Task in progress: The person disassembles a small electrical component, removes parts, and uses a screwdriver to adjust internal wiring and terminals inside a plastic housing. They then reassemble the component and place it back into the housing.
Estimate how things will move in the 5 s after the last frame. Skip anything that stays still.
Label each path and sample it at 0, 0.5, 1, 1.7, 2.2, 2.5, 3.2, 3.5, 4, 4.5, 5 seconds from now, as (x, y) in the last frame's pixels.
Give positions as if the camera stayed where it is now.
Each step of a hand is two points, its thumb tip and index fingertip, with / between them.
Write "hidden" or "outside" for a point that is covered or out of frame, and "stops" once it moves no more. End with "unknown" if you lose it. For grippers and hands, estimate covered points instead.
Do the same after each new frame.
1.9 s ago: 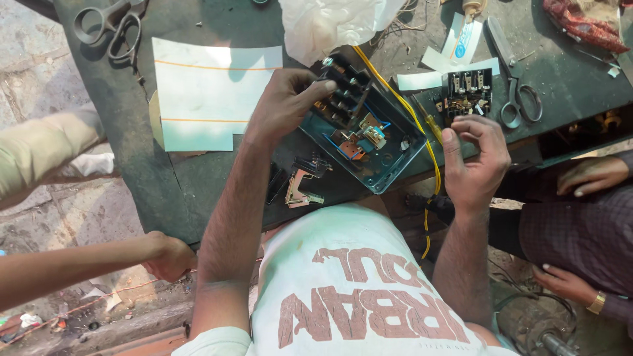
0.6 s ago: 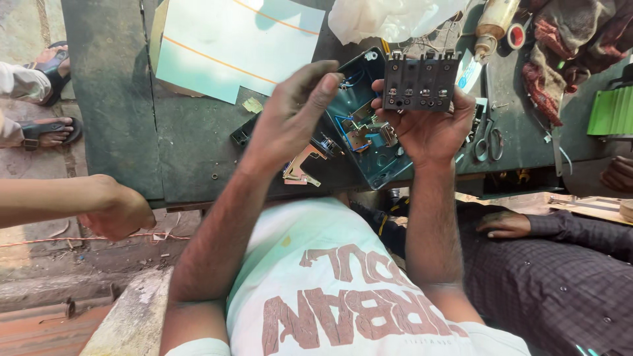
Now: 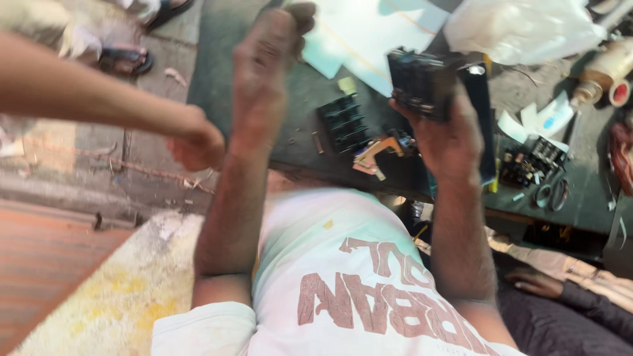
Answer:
black contact block with metal terminals: (423, 82) (281, 82) (335, 65) (373, 60) (355, 39) (342, 48) (285, 86) stops
left hand: (290, 28)/(318, 16) (229, 80)/(239, 54) (260, 82)/(260, 63) (310, 83)/(319, 67) (316, 84)/(322, 71) (298, 111)/(296, 100) (402, 143)/(400, 137) (428, 142)/(423, 132) (442, 133)/(435, 127) (461, 122)/(460, 115) (435, 123)/(442, 121)
right hand: (458, 99)/(429, 66) (271, 116)/(269, 58) (356, 65)/(331, 52) (380, 79)/(383, 40) (355, 62)/(370, 20) (333, 79)/(356, 34) (453, 153)/(462, 144) (436, 156)/(442, 139) (432, 158)/(436, 147) (435, 156)/(438, 149) (440, 152)/(444, 143)

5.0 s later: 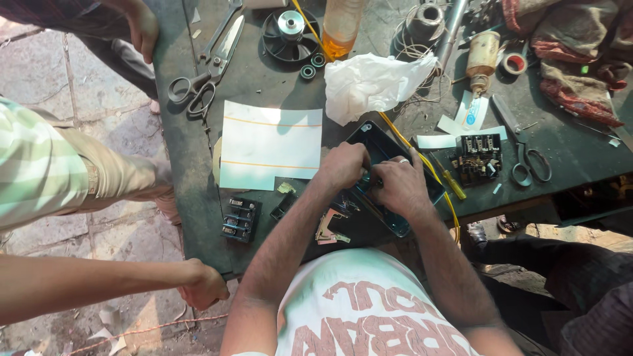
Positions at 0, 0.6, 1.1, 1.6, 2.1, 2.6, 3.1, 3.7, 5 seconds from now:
white orange-striped sheet with tan card backing: (270, 144) (270, 144) (270, 144) (270, 144) (224, 117) (158, 124) (225, 91) (257, 122) (253, 151)
left hand: (360, 174)/(366, 169) (350, 177)/(354, 176) (347, 176)/(350, 175) (245, 158)/(206, 135) (184, 133)/(176, 126) (129, 119)/(122, 112) (178, 127)/(176, 117) (221, 155)/(212, 145) (231, 230)/(217, 218)
right hand: (375, 192)/(374, 183) (377, 195)/(378, 177) (389, 189)/(394, 171) (412, 183)/(417, 172) (413, 182)/(417, 173) (416, 178)/(421, 171) (457, 200)/(464, 194) (487, 215)/(492, 211) (275, 239)/(266, 192)

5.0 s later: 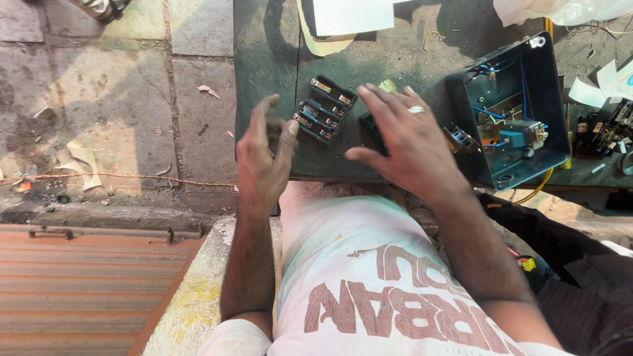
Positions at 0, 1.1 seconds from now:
left hand: (296, 122)/(278, 95) (324, 122)/(314, 97)
right hand: (350, 156)/(366, 89) (493, 182)/(479, 155)

